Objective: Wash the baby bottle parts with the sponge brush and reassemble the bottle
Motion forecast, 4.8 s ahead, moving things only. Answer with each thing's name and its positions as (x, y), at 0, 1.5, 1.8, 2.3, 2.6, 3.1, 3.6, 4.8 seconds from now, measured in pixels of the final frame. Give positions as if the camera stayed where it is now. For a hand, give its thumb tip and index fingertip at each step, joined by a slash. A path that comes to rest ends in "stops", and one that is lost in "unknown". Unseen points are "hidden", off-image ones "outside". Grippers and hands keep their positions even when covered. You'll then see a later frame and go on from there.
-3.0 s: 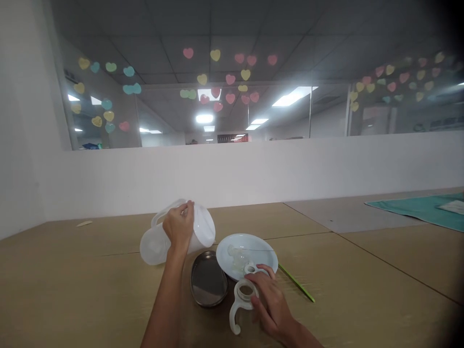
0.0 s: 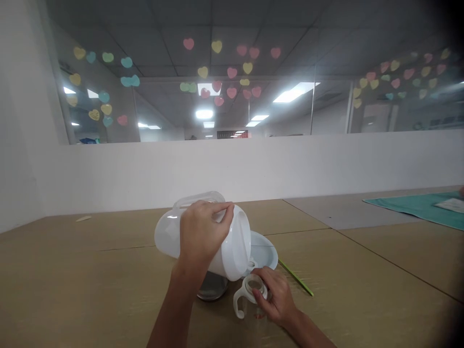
translucent plastic pitcher: (204, 235) (176, 225) (173, 229) (173, 237) stops
yellow sponge brush with green handle: (288, 270) (288, 270) (288, 270) (288, 270) (288, 270) (288, 270) (285, 263) (276, 236)
left hand: (231, 206)/(233, 205) (142, 201)/(140, 206) (140, 206)/(140, 209) (143, 212)/(143, 216) (149, 212)/(152, 212) (166, 202)/(158, 208) (248, 238)/(242, 239) (255, 220)/(250, 217)
right hand: (254, 286)/(252, 277) (254, 285)/(251, 277) (254, 285)/(251, 275) (254, 285)/(250, 276) (253, 284)/(249, 276) (258, 287)/(251, 271) (290, 257)/(289, 253) (284, 253)/(279, 240)

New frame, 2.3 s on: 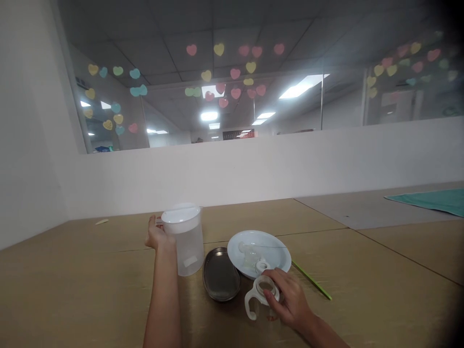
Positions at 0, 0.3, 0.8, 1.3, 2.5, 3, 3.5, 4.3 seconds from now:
yellow sponge brush with green handle: (302, 272) (302, 272) (302, 272) (299, 266) (288, 238) (299, 234) (285, 240) (278, 245)
clear straw with white weighted ball: hidden hidden hidden hidden (260, 233) (256, 234) (252, 227) (245, 226)
left hand: (156, 216)/(156, 219) (162, 215)/(164, 215) (177, 205)/(170, 211) (258, 240)/(253, 240) (265, 222)/(260, 219) (262, 224)/(260, 221) (256, 218)/(256, 215) (247, 215)/(249, 215)
right hand: (267, 287)/(263, 279) (266, 287)/(262, 279) (271, 289)/(264, 274) (304, 260)/(303, 256) (297, 256)/(291, 242) (304, 250)/(301, 239) (294, 254)/(288, 242) (291, 257)/(279, 244)

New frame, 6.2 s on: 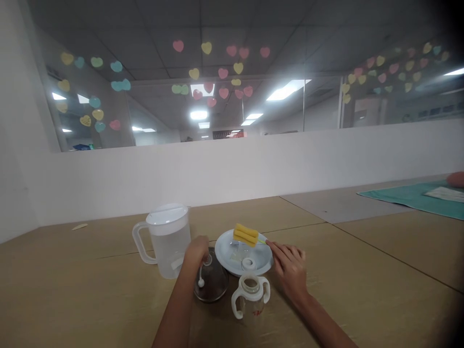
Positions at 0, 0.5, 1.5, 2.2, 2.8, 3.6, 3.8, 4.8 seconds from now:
clear bottle cap: (237, 251) (238, 251) (245, 238) (221, 230) (210, 258) (211, 269) stops
clear silicone nipple: (236, 259) (236, 259) (236, 259) (236, 259) (236, 259) (230, 233) (235, 225) (238, 222)
left hand: (207, 260)/(209, 253) (248, 256)/(248, 247) (247, 232)/(245, 230) (218, 233)/(219, 223) (210, 261)/(217, 242) (232, 235)/(233, 232) (235, 228)/(231, 223) (235, 223)/(238, 217)

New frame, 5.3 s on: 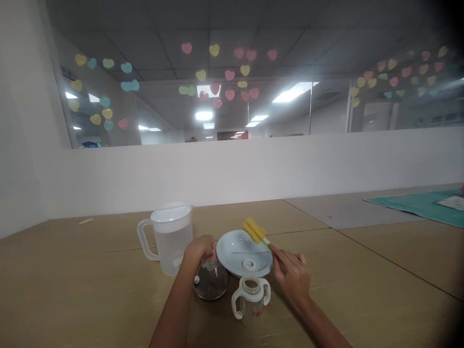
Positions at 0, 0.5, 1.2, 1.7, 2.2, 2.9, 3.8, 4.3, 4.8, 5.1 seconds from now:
yellow sponge brush with green handle: (268, 242) (263, 250) (269, 250) (269, 243) (268, 242) (272, 240) (261, 249) (263, 245) stops
clear silicone nipple: (209, 260) (208, 272) (209, 270) (209, 270) (209, 270) (209, 270) (209, 270) (209, 270) hidden hidden
white screw collar ring: (249, 264) (249, 264) (246, 260) (237, 227) (245, 234) (246, 230) (242, 237) (211, 256) (211, 272) (211, 272)
left hand: (208, 259)/(214, 262) (212, 256)/(214, 258) (245, 267)/(246, 261) (240, 233)/(239, 230) (245, 241)/(248, 216) (246, 237)/(245, 206) (243, 245)/(246, 233) (210, 263)/(211, 248) (213, 270)/(216, 258) (246, 260)/(248, 267)

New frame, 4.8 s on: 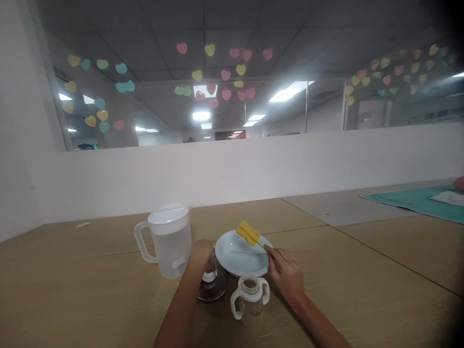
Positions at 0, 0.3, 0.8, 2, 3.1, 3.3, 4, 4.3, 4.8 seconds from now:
baby bottle with white handles: (250, 298) (250, 298) (260, 306) (223, 222) (222, 230) (222, 230) (227, 234) (235, 243) (218, 231)
yellow sponge brush with green handle: (262, 245) (263, 244) (263, 244) (265, 240) (251, 250) (250, 250) (252, 249) (250, 253) (255, 246)
left hand: (212, 271)/(215, 258) (244, 259)/(246, 266) (270, 312)/(265, 287) (229, 225)/(238, 211) (231, 228)/(236, 231) (232, 228)/(235, 231) (240, 237)/(241, 239) (248, 247)/(251, 249) (225, 231)/(234, 230)
right hand: (270, 254)/(264, 246) (272, 254)/(265, 246) (272, 254)/(265, 246) (271, 257)/(265, 242) (262, 262)/(254, 247) (262, 261)/(254, 247) (271, 258)/(256, 246) (266, 261)/(253, 249) (270, 258)/(257, 247)

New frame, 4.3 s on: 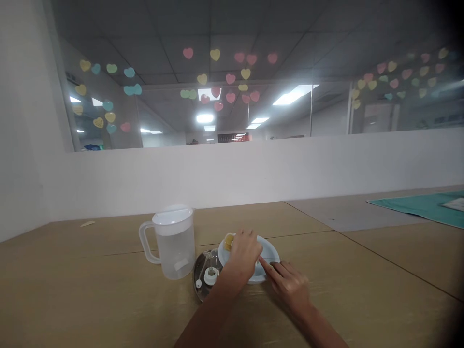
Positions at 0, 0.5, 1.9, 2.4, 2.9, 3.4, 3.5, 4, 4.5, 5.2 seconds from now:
baby bottle with white handles: (239, 246) (221, 234) (278, 304) stops
yellow sponge brush with green handle: (255, 256) (260, 249) (278, 255) (285, 272) stops
clear straw with white weighted ball: (202, 269) (202, 269) (202, 269) (205, 265) (207, 262) (232, 236) (241, 239) (250, 232) (255, 233) (255, 235)
thin wire straw brush: (252, 255) (252, 255) (252, 255) (253, 260) (257, 256) (288, 251) (294, 250) hidden hidden hidden
left hand: (252, 251)/(254, 253) (228, 234)/(238, 233) (290, 326)/(285, 284) (216, 247)/(212, 250) (211, 259)/(208, 258) (230, 233)/(232, 233) (238, 237)/(242, 238) (250, 231)/(252, 235) (252, 233)/(254, 234) (253, 234)/(252, 238)
right hand: (270, 266)/(257, 253) (274, 262)/(261, 251) (279, 253)/(276, 260) (269, 255)/(280, 280) (269, 255)/(281, 276) unknown

